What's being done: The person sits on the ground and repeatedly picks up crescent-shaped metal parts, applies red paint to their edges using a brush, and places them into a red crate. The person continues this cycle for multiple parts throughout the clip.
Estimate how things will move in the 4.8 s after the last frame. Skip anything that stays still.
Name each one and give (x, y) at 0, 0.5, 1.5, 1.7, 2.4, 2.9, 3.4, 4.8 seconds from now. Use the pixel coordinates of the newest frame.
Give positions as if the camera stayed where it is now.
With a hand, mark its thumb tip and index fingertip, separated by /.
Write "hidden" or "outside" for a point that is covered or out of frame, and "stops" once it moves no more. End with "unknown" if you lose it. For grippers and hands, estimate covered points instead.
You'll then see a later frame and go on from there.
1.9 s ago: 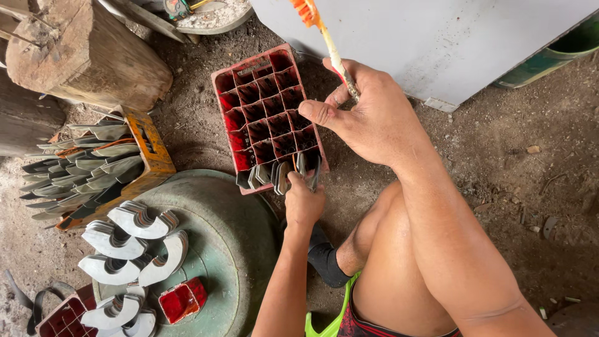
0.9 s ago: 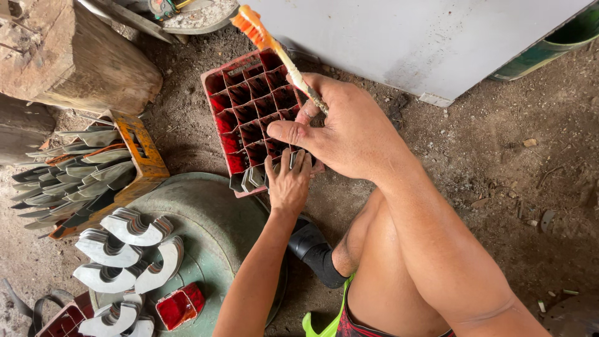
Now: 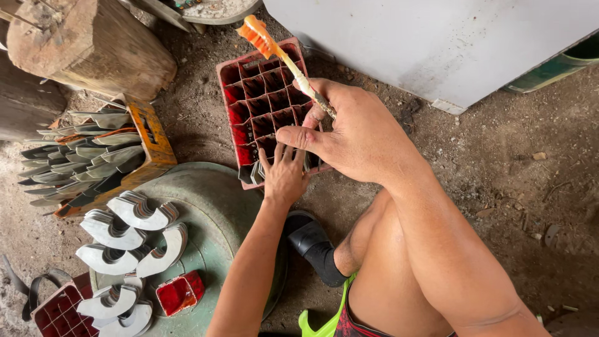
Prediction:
orange-bristled toothbrush: (291, 66) (283, 76) (169, 180) (135, 234) (138, 262) (139, 268) (136, 295) (168, 321)
bunch of silver crescent plates: (126, 322) (126, 322) (126, 322) (126, 322) (158, 323) outside outside outside
bunch of dark, orange-patched crescent plates: (313, 160) (316, 159) (287, 198) stops
left hand: (311, 176)/(301, 141) (319, 172)/(301, 147) outside (168, 336)/outside (175, 307)/(174, 324) outside outside outside
right hand: (279, 137)/(301, 94) (275, 143)/(291, 93) (191, 223)/(186, 191) (166, 267)/(154, 238) (166, 287)/(147, 261) (167, 292)/(147, 269) (166, 317)/(154, 291) (180, 334)/(176, 314)

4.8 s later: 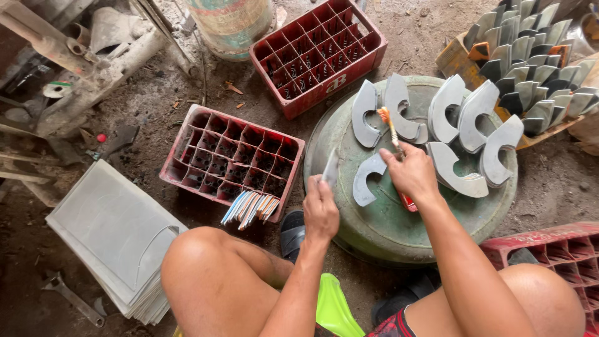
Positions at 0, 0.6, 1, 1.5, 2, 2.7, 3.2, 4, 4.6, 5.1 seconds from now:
orange-bristled toothbrush: (394, 137) (422, 169) (473, 178) (568, 172) (452, 200) (460, 191) (455, 196) (435, 223) (495, 224) (478, 217)
small red square cup: (408, 199) (408, 199) (408, 199) (408, 199) (408, 199) (457, 176) (451, 193) (452, 207) (483, 222) (483, 222)
bunch of silver crescent plates: (329, 171) (400, 200) (441, 223) (507, 228) (434, 221) (443, 223) (425, 211) (426, 214) (433, 205) (421, 192)
left hand: (325, 181)/(326, 178) (403, 217)/(382, 204) (435, 235)/(420, 229) (453, 276)/(453, 253) (403, 254)/(403, 238) (407, 254)/(412, 241) (389, 243)/(399, 232) (395, 248)/(403, 237) (411, 244)/(406, 228) (411, 227)/(402, 195)
right hand: (382, 152)/(394, 142) (401, 195)/(401, 168) (448, 201)/(435, 178) (527, 192)/(510, 173) (464, 212)/(464, 201) (470, 202)/(464, 195) (466, 208)/(460, 199) (446, 235)/(440, 227) (509, 247)/(504, 229) (506, 239)/(487, 229)

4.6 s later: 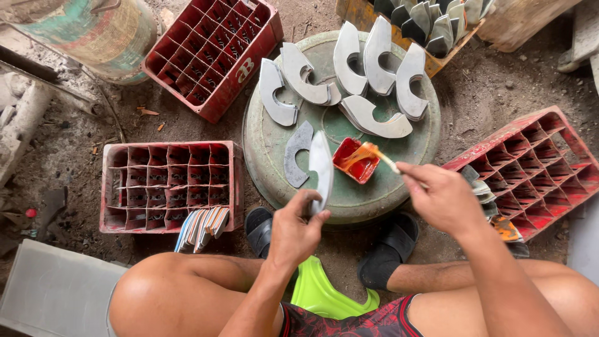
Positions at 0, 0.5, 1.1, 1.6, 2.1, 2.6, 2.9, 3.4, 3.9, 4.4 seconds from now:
orange-bristled toothbrush: (390, 164) (376, 163) (383, 159) (360, 174) (355, 170) (348, 173) (388, 141) (380, 165) (371, 159) (379, 148)
bunch of silver crescent plates: (322, 171) (299, 164) (296, 169) (313, 171) (311, 175) (314, 182) (314, 177) (303, 177) (306, 179) (312, 184)
left hand: (327, 212)/(318, 200) (315, 199)/(298, 172) (290, 200)/(291, 173) (297, 207)/(302, 175) (301, 218)/(304, 180) (303, 232)/(309, 190) (300, 235)/(306, 192) (291, 232)/(292, 191) (295, 234)/(299, 192) (299, 239)/(308, 195)
right hand: (406, 180)/(400, 165) (403, 174)/(388, 171) (408, 175)/(394, 166) (377, 191)/(372, 176) (362, 188)/(360, 170) (364, 188)/(365, 169) (392, 158)/(399, 143) (397, 178)/(394, 159) (389, 182)/(386, 160) (390, 168)/(391, 149)

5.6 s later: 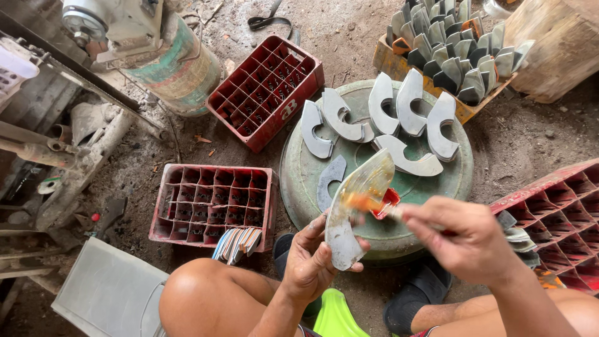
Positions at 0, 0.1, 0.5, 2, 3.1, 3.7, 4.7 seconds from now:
orange-bristled toothbrush: (388, 210) (396, 195) (376, 226) (370, 194) (396, 217) (417, 171) (398, 181)
bunch of silver crescent plates: (346, 206) (347, 208) (347, 206) (335, 195) (373, 185) (368, 191) (363, 191)
left hand: (326, 244)/(341, 209) (326, 245)/(341, 207) (325, 244)/(338, 204) (326, 242)/(325, 205) (335, 233)/(338, 219) (327, 238)/(330, 232) (331, 235)/(334, 218)
right hand: (409, 223)/(401, 206) (414, 213)/(408, 196) (402, 233)/(391, 219) (390, 215)/(388, 192) (417, 228)/(409, 211) (435, 189)/(434, 173) (410, 200)/(409, 181)

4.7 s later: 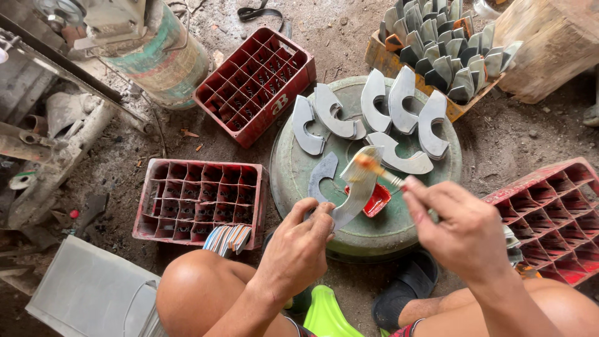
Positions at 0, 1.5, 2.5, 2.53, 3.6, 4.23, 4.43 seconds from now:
orange-bristled toothbrush: (394, 180) (389, 183) (411, 172) (409, 176) (376, 204) (364, 218) (457, 171)
bunch of silver crescent plates: (358, 189) (359, 186) (363, 187) (362, 188) (345, 175) (339, 173) (360, 194)
left hand: (326, 234)/(328, 216) (326, 232)/(327, 209) (328, 236)/(322, 232) (327, 236)/(322, 229) (325, 228)/(315, 201) (328, 228)/(313, 200) (331, 240)/(324, 209)
right hand: (406, 199)/(405, 180) (409, 198)/(407, 180) (434, 190)/(434, 171) (430, 195)/(429, 178) (395, 225)/(389, 206) (386, 225)/(382, 207) (411, 219)/(419, 204)

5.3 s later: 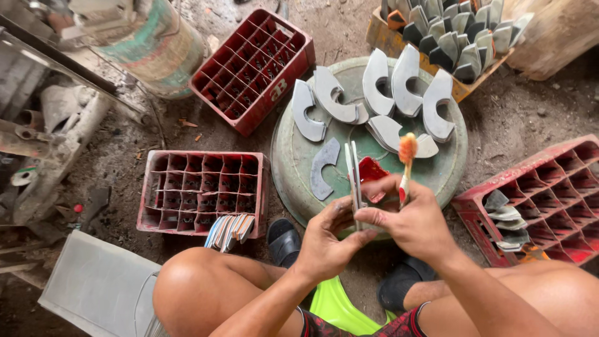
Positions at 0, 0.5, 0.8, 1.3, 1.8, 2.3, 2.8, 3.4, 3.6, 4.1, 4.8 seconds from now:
orange-bristled toothbrush: (405, 176) (372, 172) (379, 176) (383, 178) (407, 181) (386, 191) (377, 184) (357, 198) (379, 158) (377, 165) (370, 174)
small red square cup: (372, 175) (365, 169) (369, 169) (377, 169) (383, 169) (374, 173) stops
bunch of silver crescent plates: (354, 183) (355, 212) (357, 213) (360, 216) (357, 214) (329, 202) (333, 205) (332, 210) (332, 210) (326, 208) (321, 206)
left hand: (371, 235)/(362, 196) (361, 243)/(354, 225) (363, 242)/(355, 224) (369, 244)/(358, 223) (366, 243)/(354, 220) (344, 220)/(335, 207) (330, 225)/(342, 201) (327, 232)/(340, 208) (328, 239)/(341, 212) (330, 239)/(337, 211) (324, 241)/(333, 211)
right hand: (362, 217)/(375, 199) (381, 189)/(380, 182) (393, 188)/(385, 182) (393, 186)/(392, 183) (420, 191)/(420, 183) (394, 200)/(393, 192) (391, 201)/(383, 185) (371, 210)/(362, 196) (392, 177)/(390, 155) (386, 188)/(383, 168) (382, 193)/(378, 173)

